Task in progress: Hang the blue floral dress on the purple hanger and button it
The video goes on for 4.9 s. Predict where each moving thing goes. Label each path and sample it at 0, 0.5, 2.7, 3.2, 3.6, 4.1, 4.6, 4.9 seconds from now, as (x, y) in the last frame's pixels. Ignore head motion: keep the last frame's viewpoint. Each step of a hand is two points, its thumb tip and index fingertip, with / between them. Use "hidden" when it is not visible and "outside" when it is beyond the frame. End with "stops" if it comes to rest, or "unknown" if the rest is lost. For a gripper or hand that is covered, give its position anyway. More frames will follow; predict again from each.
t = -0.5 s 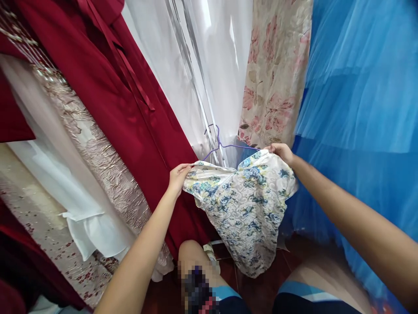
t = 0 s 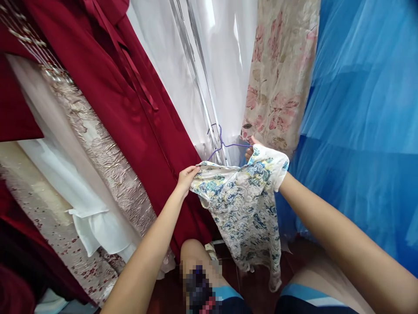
blue floral dress: (245, 209) (239, 209) (211, 218) (228, 225) (242, 222) (227, 218) (219, 212) (227, 218)
purple wire hanger: (225, 152) (225, 152) hidden hidden (214, 158) stops
left hand: (201, 167)/(201, 169) (191, 174)/(191, 173) unknown
right hand: (247, 144)/(244, 156) (260, 163)/(252, 162) (246, 197)/(240, 194) (271, 187)/(258, 186) (280, 192)/(276, 184) (245, 223)/(248, 211) (226, 215)/(231, 229) (241, 222)/(245, 236)

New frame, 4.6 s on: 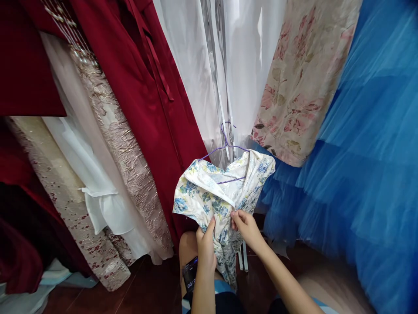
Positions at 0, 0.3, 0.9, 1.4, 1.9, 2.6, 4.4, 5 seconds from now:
blue floral dress: (223, 208) (231, 215) (239, 213) (231, 208) (234, 205) (240, 204) (263, 271) (264, 248)
left hand: (212, 218)/(208, 212) (223, 229)/(212, 218) (240, 232)/(242, 235) (241, 239)/(245, 238) (226, 158)/(231, 156) (224, 154)/(225, 159) (276, 235)/(284, 225) (248, 229)/(242, 231)
right hand: (231, 211)/(235, 226) (245, 220)/(248, 235) (233, 195)/(235, 207) (229, 155)/(229, 163) (233, 158)/(232, 168) (231, 170)/(232, 179) (252, 218)/(251, 226) (274, 184)/(280, 193)

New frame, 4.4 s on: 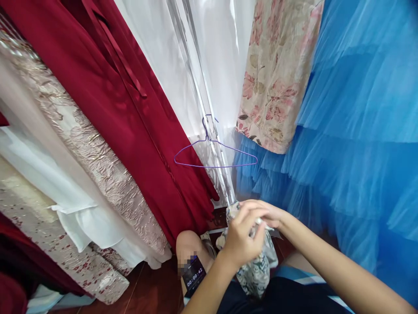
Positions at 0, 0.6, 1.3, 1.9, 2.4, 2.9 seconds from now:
blue floral dress: (253, 260) (254, 237) (230, 200) (231, 206) (238, 202) (219, 191)
left hand: (263, 224)/(270, 213) (238, 222)/(232, 225) (207, 189)/(206, 181) (199, 202)/(197, 199) (187, 195)/(187, 199) (170, 164)/(175, 162)
right hand: (241, 211)/(241, 218) (259, 174)/(266, 181) (229, 158)/(227, 147) (230, 157)/(231, 163) (229, 143)/(229, 156) (226, 147)/(226, 156)

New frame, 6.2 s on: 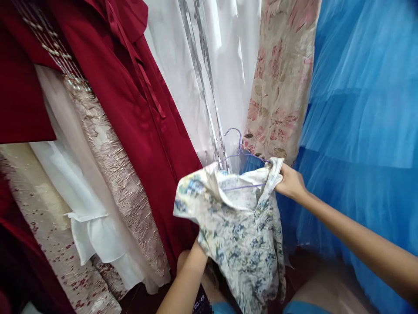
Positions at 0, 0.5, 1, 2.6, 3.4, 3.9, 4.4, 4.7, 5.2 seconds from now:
blue floral dress: (240, 231) (233, 222) (229, 219) (236, 222) (248, 217) (238, 220) (240, 217) (245, 219) (244, 206)
purple wire hanger: (240, 164) (228, 156) (228, 160) (226, 164) stops
right hand: (270, 178)/(268, 164) (260, 168)/(262, 163) (264, 172)/(263, 163) (242, 236)/(242, 251) (244, 236)/(244, 252) (229, 173)/(230, 181) (229, 161)/(230, 169) (233, 165)/(235, 175) (238, 190)/(241, 201)

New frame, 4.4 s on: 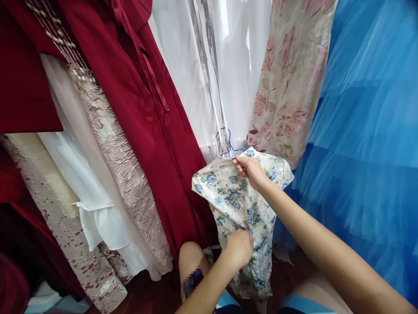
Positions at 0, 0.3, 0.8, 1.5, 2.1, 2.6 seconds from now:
blue floral dress: (243, 211) (248, 214) (248, 200) (270, 226) (288, 225) (284, 258)
left hand: (252, 236)/(252, 239) (231, 168)/(233, 161) (195, 152)/(198, 156) (253, 208)/(255, 213) (262, 212)/(274, 192) (244, 222)/(245, 224)
right hand: (234, 155)/(234, 164) (238, 160)/(239, 170) (241, 185)/(245, 196) (255, 199)/(247, 208) (293, 213)/(282, 211) (305, 235)/(282, 211)

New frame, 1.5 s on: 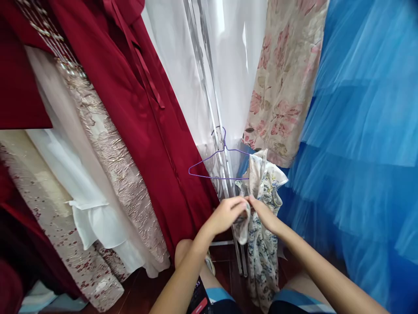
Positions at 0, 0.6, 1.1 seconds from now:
blue floral dress: (263, 222) (280, 220) (275, 252)
left hand: (246, 205)/(248, 210) (255, 209)/(267, 189) (239, 219)/(240, 221)
right hand: (249, 196)/(241, 205) (285, 209)/(274, 208) (295, 230)/(274, 208)

